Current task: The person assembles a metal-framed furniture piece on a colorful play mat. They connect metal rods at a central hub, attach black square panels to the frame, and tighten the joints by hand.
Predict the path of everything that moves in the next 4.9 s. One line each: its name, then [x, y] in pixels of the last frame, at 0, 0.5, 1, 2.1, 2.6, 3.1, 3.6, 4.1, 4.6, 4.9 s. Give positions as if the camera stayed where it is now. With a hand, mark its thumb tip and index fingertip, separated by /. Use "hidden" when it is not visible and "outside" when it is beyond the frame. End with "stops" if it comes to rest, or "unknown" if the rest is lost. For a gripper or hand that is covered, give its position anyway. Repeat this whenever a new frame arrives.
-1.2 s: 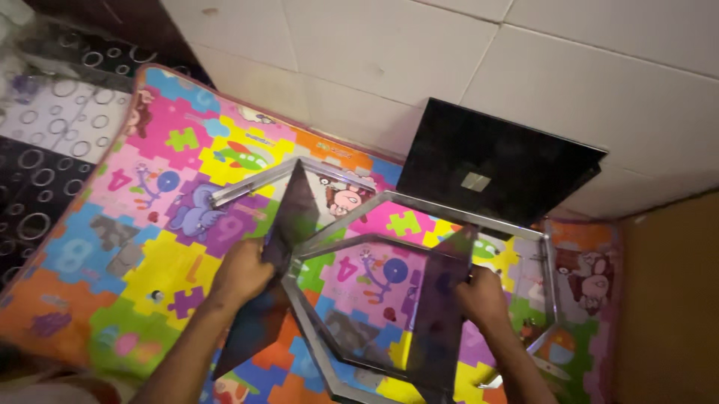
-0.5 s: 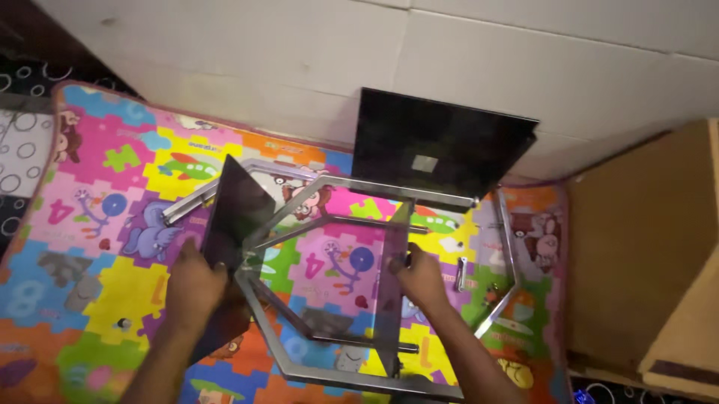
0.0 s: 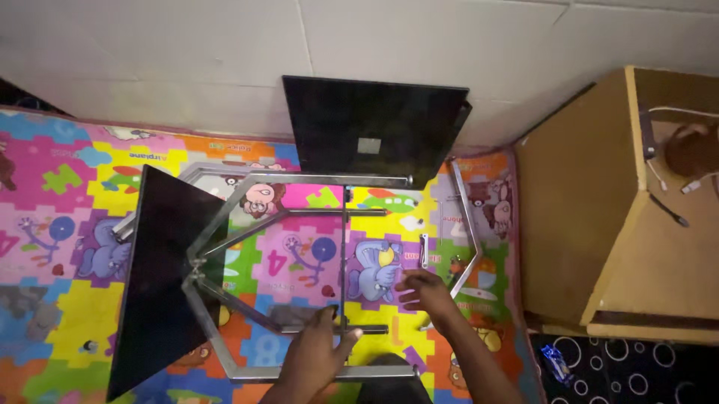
metal table frame with black glass panels: [264, 275] [285, 259] [284, 250] [282, 256] [282, 263] [277, 265] stops
thin L-shaped hex key: hidden hidden hidden [427, 223] [402, 205] [385, 224] [381, 232] [381, 237] [375, 234] [375, 229]
left hand: [355, 328]/[335, 303] [362, 327]/[347, 325] [359, 333]/[344, 311] [365, 338]/[348, 323] [361, 335]/[347, 329] [361, 324]/[352, 331] [361, 324]/[351, 327] [361, 325]/[351, 327] [362, 322]/[353, 329] [364, 324]/[356, 330]
right hand: [408, 277]/[400, 270] [448, 270]/[444, 269] [454, 222]/[460, 223] [429, 229]/[427, 218] [398, 214]/[392, 206] [384, 215]/[380, 213] [382, 212]/[375, 212] [376, 195]/[369, 199] [372, 195]/[367, 200] [374, 192]/[366, 194]

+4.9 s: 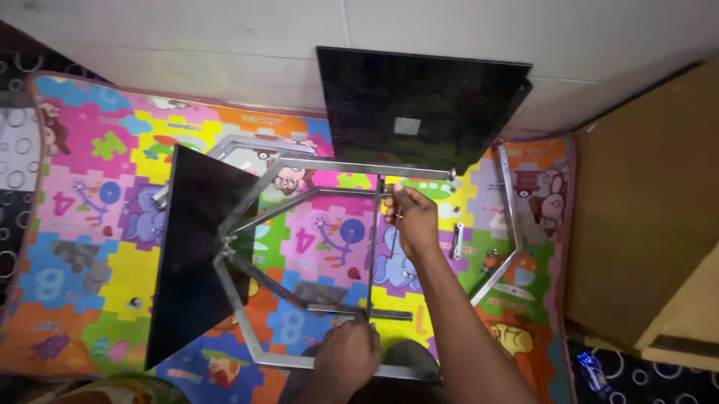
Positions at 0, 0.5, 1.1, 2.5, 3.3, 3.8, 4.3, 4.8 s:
metal table frame with black glass panels: [286, 256] [288, 254] [286, 250] [317, 216] [325, 196] [307, 211] [300, 251] [306, 234]
thin L-shaped hex key: [395, 230] [403, 225] [396, 221] [407, 206] [407, 206] [407, 206] [406, 205] [400, 195]
left hand: [375, 333]/[365, 338] [378, 330]/[365, 338] [395, 208]/[380, 178] [393, 211]/[381, 176] [391, 212]/[377, 175] [389, 212]/[378, 175] [397, 212]/[374, 187] [210, 263]/[183, 243]
right hand: [398, 189]/[389, 190] [396, 183]/[389, 192] [399, 191]/[394, 185] [461, 200]/[470, 195] [496, 160]/[495, 162] [485, 166]/[491, 154] [419, 219]/[414, 227] [397, 220]/[419, 207]

